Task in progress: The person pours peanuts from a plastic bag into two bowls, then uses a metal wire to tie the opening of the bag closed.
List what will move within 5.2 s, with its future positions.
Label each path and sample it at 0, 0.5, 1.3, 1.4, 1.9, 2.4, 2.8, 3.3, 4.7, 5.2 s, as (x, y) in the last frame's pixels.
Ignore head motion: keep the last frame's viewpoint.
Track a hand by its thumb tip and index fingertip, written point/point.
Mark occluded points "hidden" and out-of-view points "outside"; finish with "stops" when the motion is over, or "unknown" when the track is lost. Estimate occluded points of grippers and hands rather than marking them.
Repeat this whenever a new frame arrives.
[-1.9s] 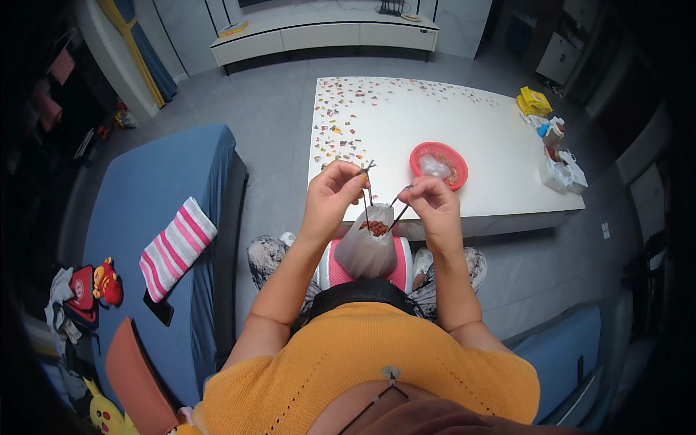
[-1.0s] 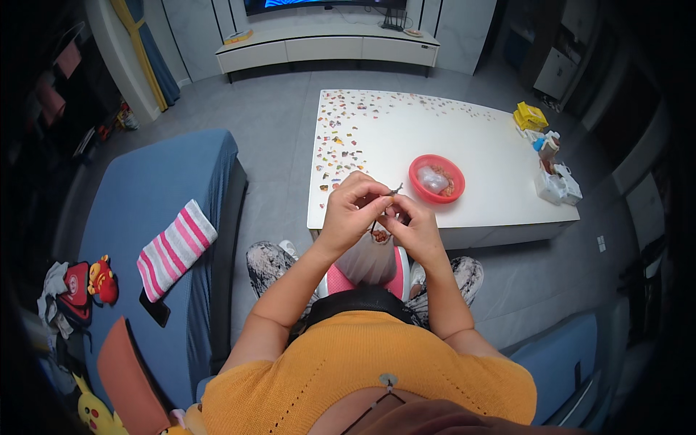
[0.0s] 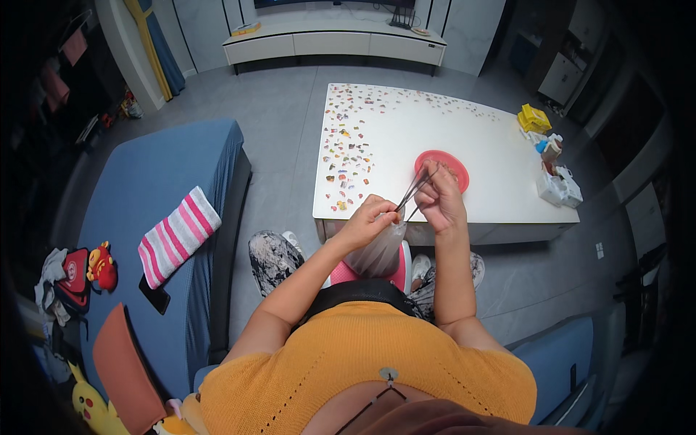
left hand: (395, 218)/(396, 218) (396, 209)/(398, 216) (396, 213)/(392, 219) (388, 201)/(390, 210) (389, 216)/(390, 220) (384, 195)/(388, 205) (386, 190)/(387, 210) (386, 192)/(385, 210) (388, 194)/(389, 209) (384, 191)/(381, 213)
right hand: (433, 165)/(428, 164) (435, 169)/(431, 162) (389, 181)/(386, 176) (396, 179)/(393, 175) (379, 190)/(372, 182) (382, 172)/(376, 160) (387, 203)/(383, 186) (396, 206)/(396, 201) (389, 210)/(388, 194) (397, 207)/(397, 202)

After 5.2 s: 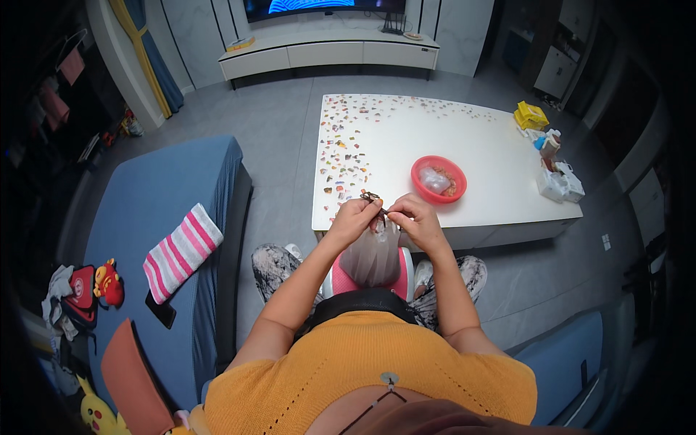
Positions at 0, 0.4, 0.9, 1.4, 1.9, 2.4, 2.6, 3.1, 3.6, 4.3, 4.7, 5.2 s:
left hand: (379, 201)/(377, 222) (380, 199)/(378, 204) (378, 199)/(381, 205) (377, 219)/(378, 213) (374, 211)/(381, 205) (380, 212)/(383, 218) (378, 214)/(382, 219) (382, 220)/(377, 213) (379, 204)/(381, 200) (369, 195)/(373, 200) (367, 192)/(373, 199) (341, 200)/(345, 203)
right hand: (392, 216)/(392, 211) (388, 219)/(390, 215) (382, 216)/(384, 218) (391, 210)/(392, 224) (385, 220)/(390, 235) (388, 217)/(394, 218) (390, 211)/(392, 209) (389, 210)/(387, 218) (388, 211)/(384, 217) (403, 222)/(404, 222) (429, 180)/(423, 195) (448, 189)/(446, 198)

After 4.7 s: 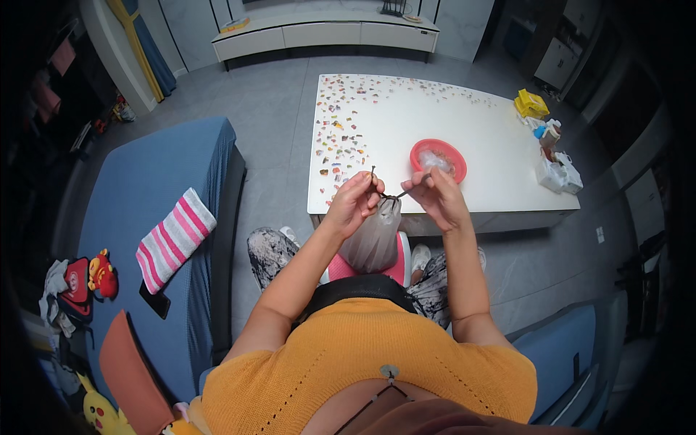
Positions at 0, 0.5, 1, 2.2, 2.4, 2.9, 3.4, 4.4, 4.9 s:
left hand: (367, 174)/(373, 182) (339, 182)/(343, 186) (349, 184)/(354, 187) (354, 206)/(362, 197) (353, 205)/(361, 198) (370, 226)/(371, 214) (371, 222)/(364, 208) (381, 218)/(377, 215) (373, 209)/(374, 203)
right hand: (433, 164)/(425, 179) (449, 174)/(448, 183) (449, 178)/(441, 180) (445, 180)/(442, 164) (444, 180)/(440, 165) (443, 180)/(439, 165) stops

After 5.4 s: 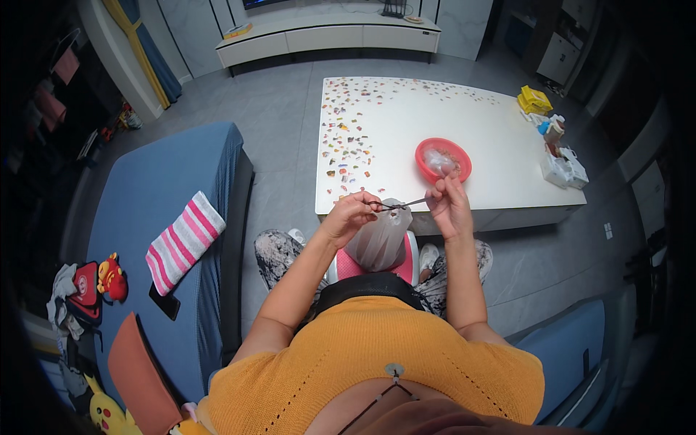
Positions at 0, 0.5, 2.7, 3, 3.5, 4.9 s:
left hand: (370, 207)/(374, 204) (358, 199)/(353, 210) (388, 184)/(395, 194) (389, 185)/(395, 196) (396, 188)/(400, 201) (394, 205)/(394, 186)
right hand: (449, 178)/(445, 167) (448, 169)/(451, 168) (416, 194)/(413, 189) (406, 196)/(404, 192) (407, 196)/(408, 189) (399, 200)/(402, 199)

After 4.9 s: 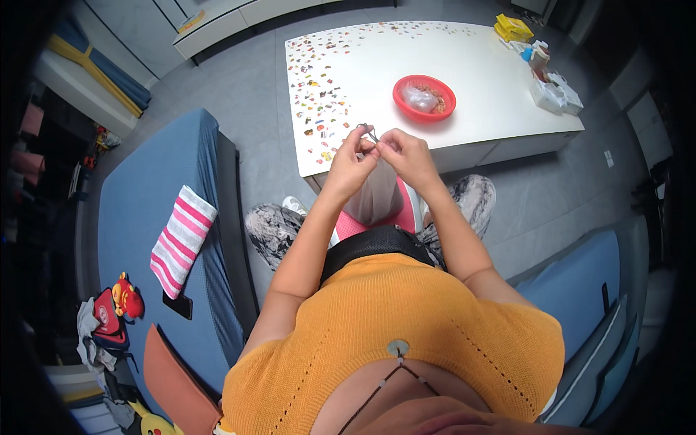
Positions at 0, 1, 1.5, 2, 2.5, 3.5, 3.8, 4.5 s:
translucent plastic bag with dark drawstring: (375, 191) (373, 189) (373, 190) (373, 190) (372, 190) (370, 213) (366, 200) (363, 191)
left hand: (377, 151)/(374, 131) (366, 147)/(360, 137) (364, 150)/(365, 145) (370, 151)/(367, 147) (357, 170)/(353, 168) (372, 189)/(373, 178) (347, 169)/(348, 167) (347, 162)/(348, 161)
right hand: (381, 144)/(384, 144) (382, 148)/(382, 142) (379, 149)/(378, 151) (381, 147)/(380, 147) (404, 132)/(409, 129) (354, 193)/(347, 192) (377, 182)/(368, 173) (358, 176)/(354, 154)

